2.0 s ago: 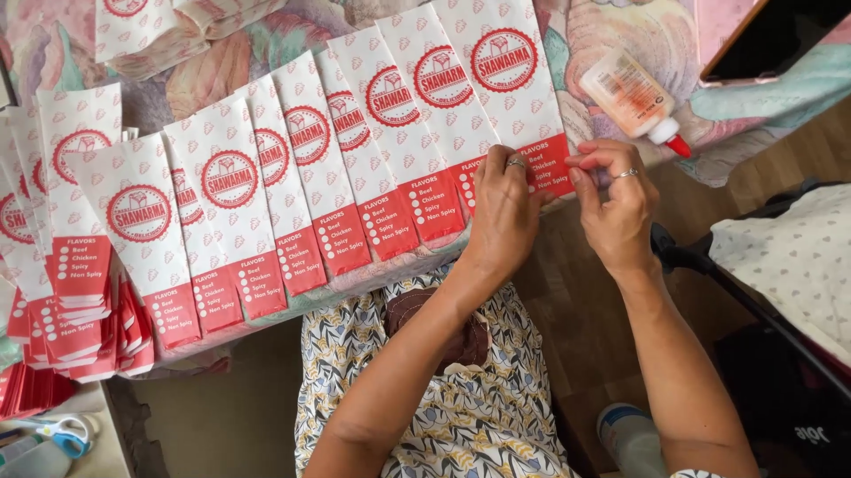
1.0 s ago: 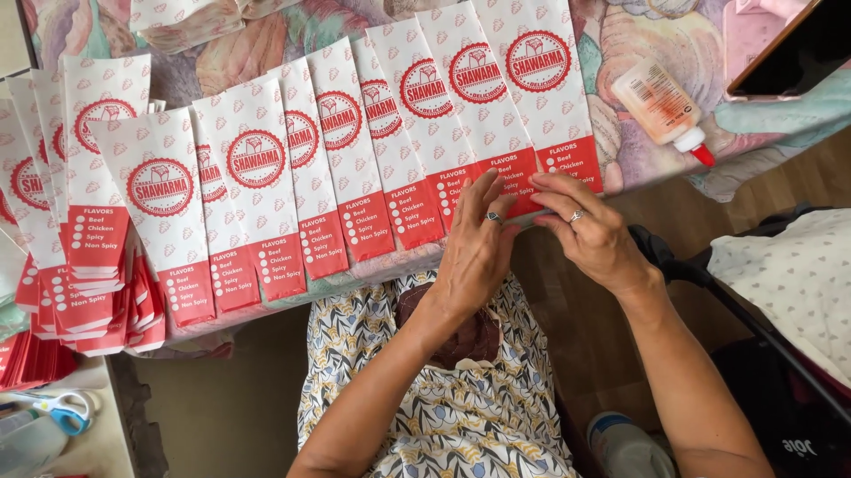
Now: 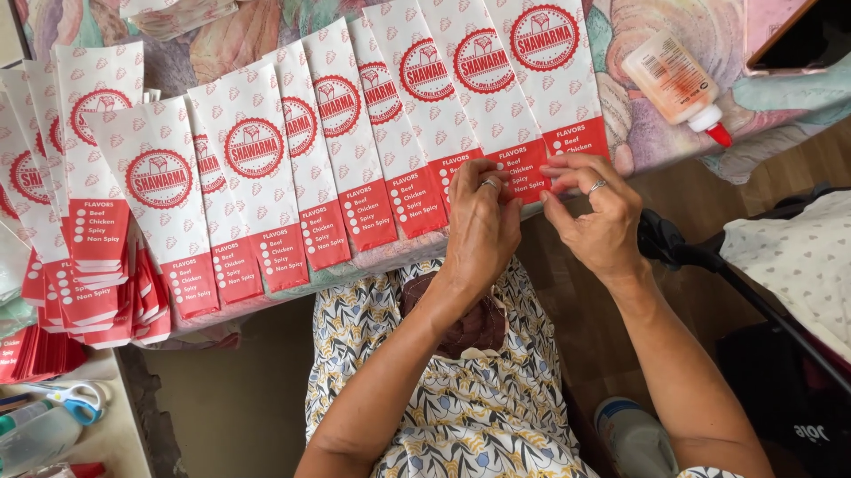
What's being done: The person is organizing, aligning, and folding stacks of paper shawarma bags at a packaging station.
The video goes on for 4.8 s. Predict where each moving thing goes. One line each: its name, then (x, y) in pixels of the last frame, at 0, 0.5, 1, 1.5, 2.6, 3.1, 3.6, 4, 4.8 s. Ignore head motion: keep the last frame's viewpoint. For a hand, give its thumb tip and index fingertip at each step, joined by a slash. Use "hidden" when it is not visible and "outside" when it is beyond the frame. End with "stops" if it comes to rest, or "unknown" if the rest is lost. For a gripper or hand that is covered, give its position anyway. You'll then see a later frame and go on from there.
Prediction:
left hand: (515, 201)/(507, 201) (510, 198)/(508, 189) (511, 200)/(510, 185) (513, 199)/(510, 189) (459, 227)/(455, 227) (460, 219)/(455, 220) (463, 215)/(455, 205) (460, 214)/(452, 200) (446, 243)/(466, 214)
right hand: (538, 184)/(553, 190) (534, 180)/(545, 177) (516, 185)/(542, 170) (539, 178)/(539, 171) (486, 214)/(482, 213) (474, 201)/(489, 202) (480, 194)/(484, 185) (484, 190)/(485, 186) (482, 189)/(474, 182)

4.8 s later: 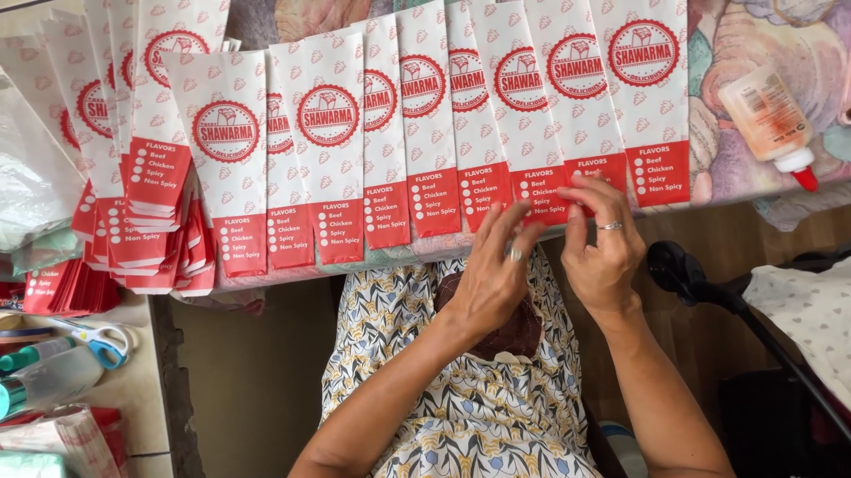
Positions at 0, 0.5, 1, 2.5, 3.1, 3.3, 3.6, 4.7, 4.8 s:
left hand: (509, 247)/(544, 221) (482, 244)/(474, 227) (473, 241)/(471, 242) (470, 232)/(468, 213) (421, 252)/(417, 224) (422, 254)/(417, 236) (426, 256)/(425, 251) (432, 233)/(422, 228) (445, 235)/(421, 228)
right hand: (569, 199)/(564, 190) (499, 239)/(495, 223) (504, 230)/(501, 226) (490, 217)/(505, 212) (433, 248)/(427, 221) (440, 247)/(436, 231) (448, 248)/(445, 243) (449, 228)/(450, 221) (451, 227)/(451, 220)

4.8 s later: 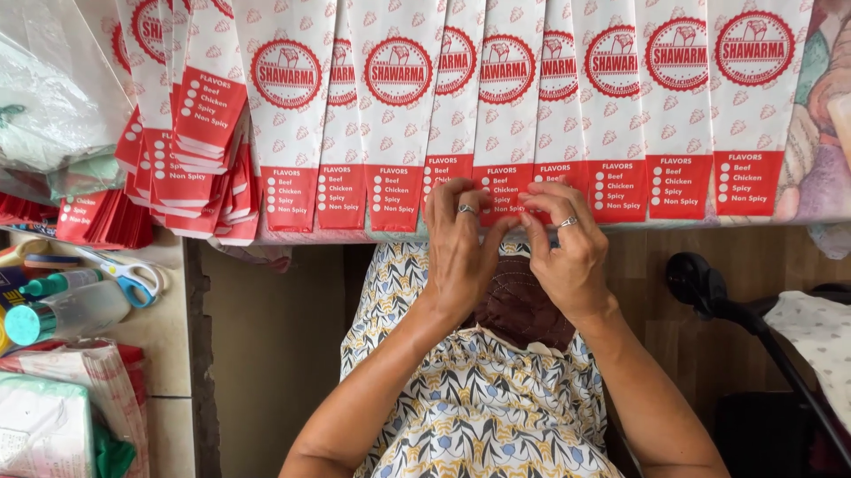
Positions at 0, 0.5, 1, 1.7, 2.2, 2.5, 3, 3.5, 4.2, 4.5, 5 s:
red and white shawarma paper bag: (453, 102) (453, 102) (454, 103) (462, 117) (462, 120) (461, 119) (459, 115) (458, 119) (454, 118) (455, 119) (448, 112)
left hand: (512, 218)/(487, 208) (480, 217)/(488, 211) (440, 230)/(443, 211) (431, 233)/(432, 230) (433, 231)/(431, 226) (435, 223)/(427, 226) (435, 218)/(424, 206) (432, 212)/(420, 201) (432, 216)/(423, 196) (430, 220)/(425, 197) (432, 224)/(428, 203)
right hand: (524, 211)/(526, 203) (522, 208)/(524, 201) (467, 229)/(457, 207) (467, 235)/(459, 231) (466, 231)/(462, 228) (459, 220)/(466, 224) (449, 208)/(451, 192) (465, 217)/(456, 201) (467, 214)/(455, 194) (449, 209)/(450, 191) (462, 218)/(441, 199)

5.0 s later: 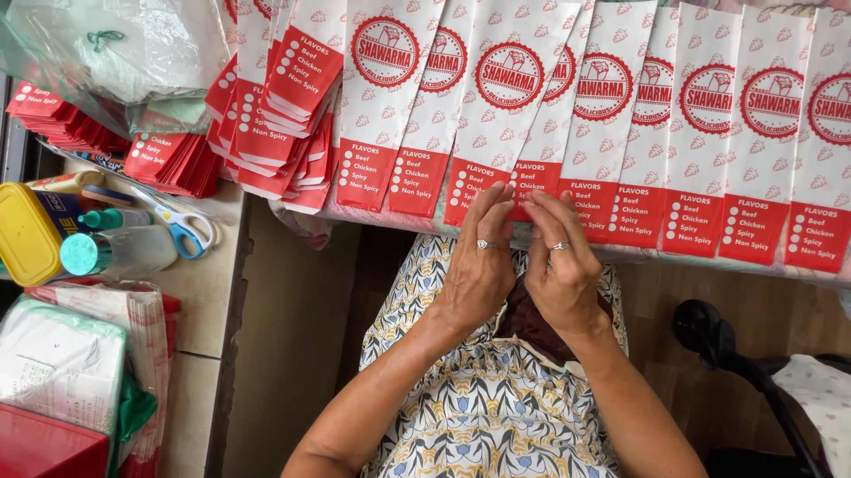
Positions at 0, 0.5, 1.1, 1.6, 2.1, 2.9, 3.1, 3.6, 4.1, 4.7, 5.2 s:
left hand: (508, 224)/(513, 203) (463, 231)/(465, 206) (460, 229)/(459, 225) (464, 220)/(453, 215) (460, 207)/(455, 201) (483, 218)/(461, 198) (449, 211)/(451, 200) (398, 226)/(400, 202) (397, 229)/(408, 222) (400, 216)/(401, 216) (408, 213)/(398, 200)
right hand: (539, 223)/(525, 201) (486, 237)/(487, 208) (493, 232)/(492, 227) (488, 220)/(493, 214) (492, 218)/(490, 207) (491, 219)/(489, 205) (495, 219)/(489, 203) (430, 226)/(422, 205) (437, 229)/(433, 223) (432, 218)/(435, 221) (425, 209)/(433, 202)

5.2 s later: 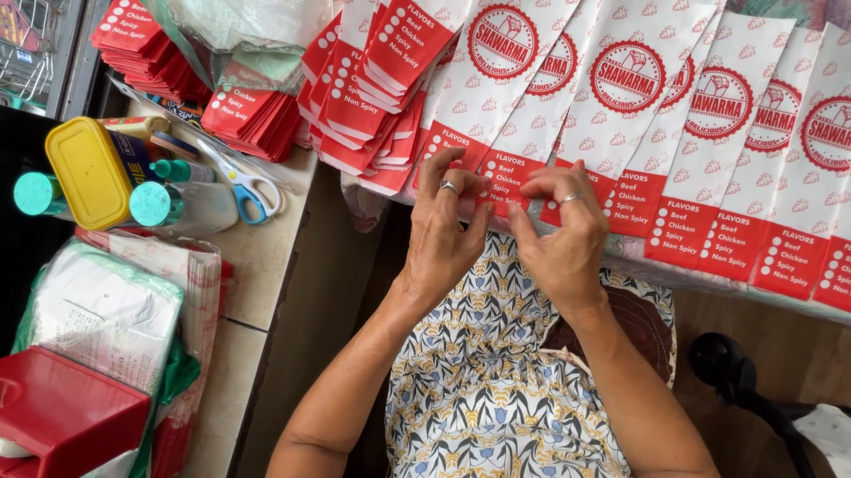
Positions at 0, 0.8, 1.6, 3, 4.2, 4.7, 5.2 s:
left hand: (488, 204)/(482, 189) (476, 187)/(474, 170) (457, 192)/(466, 181) (441, 181)/(432, 175) (453, 179)/(422, 159) (434, 168)/(429, 158) (439, 170)/(433, 161)
right hand: (511, 202)/(524, 196) (512, 200)/(521, 189) (526, 204)/(530, 185) (464, 191)/(469, 193) (468, 189)/(470, 181) (458, 189)/(477, 180) (474, 196)/(481, 188)

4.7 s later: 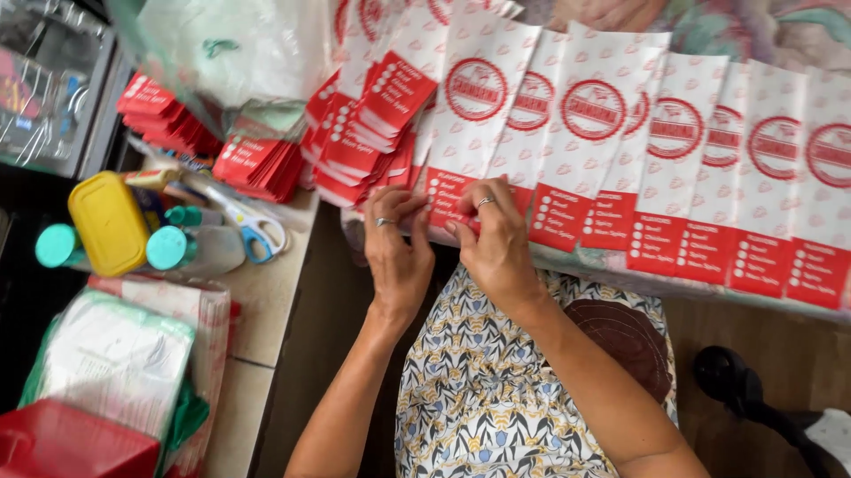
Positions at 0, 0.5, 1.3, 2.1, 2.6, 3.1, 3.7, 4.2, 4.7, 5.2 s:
round brown cloth: (618, 348) (618, 348) (620, 360) (628, 363) (626, 360) (615, 360) (613, 361) (620, 364) (631, 374) (622, 360)
left hand: (424, 206)/(419, 198) (429, 208)/(423, 200) (611, 367)/(615, 350) (637, 394)/(642, 353) (620, 367)/(609, 358) (623, 373)/(622, 362) (621, 368)/(614, 359) (615, 368)/(609, 360) (645, 389)/(608, 356) (522, 172)/(484, 112)
right hand: (448, 224)/(464, 214) (462, 229)/(468, 222) (626, 372)/(632, 356) (644, 397)/(655, 362) (642, 400)/(670, 407) (638, 408)/(649, 383) (632, 402)/(645, 384) (667, 394)/(674, 389) (743, 355)/(752, 348) (848, 246)/outside

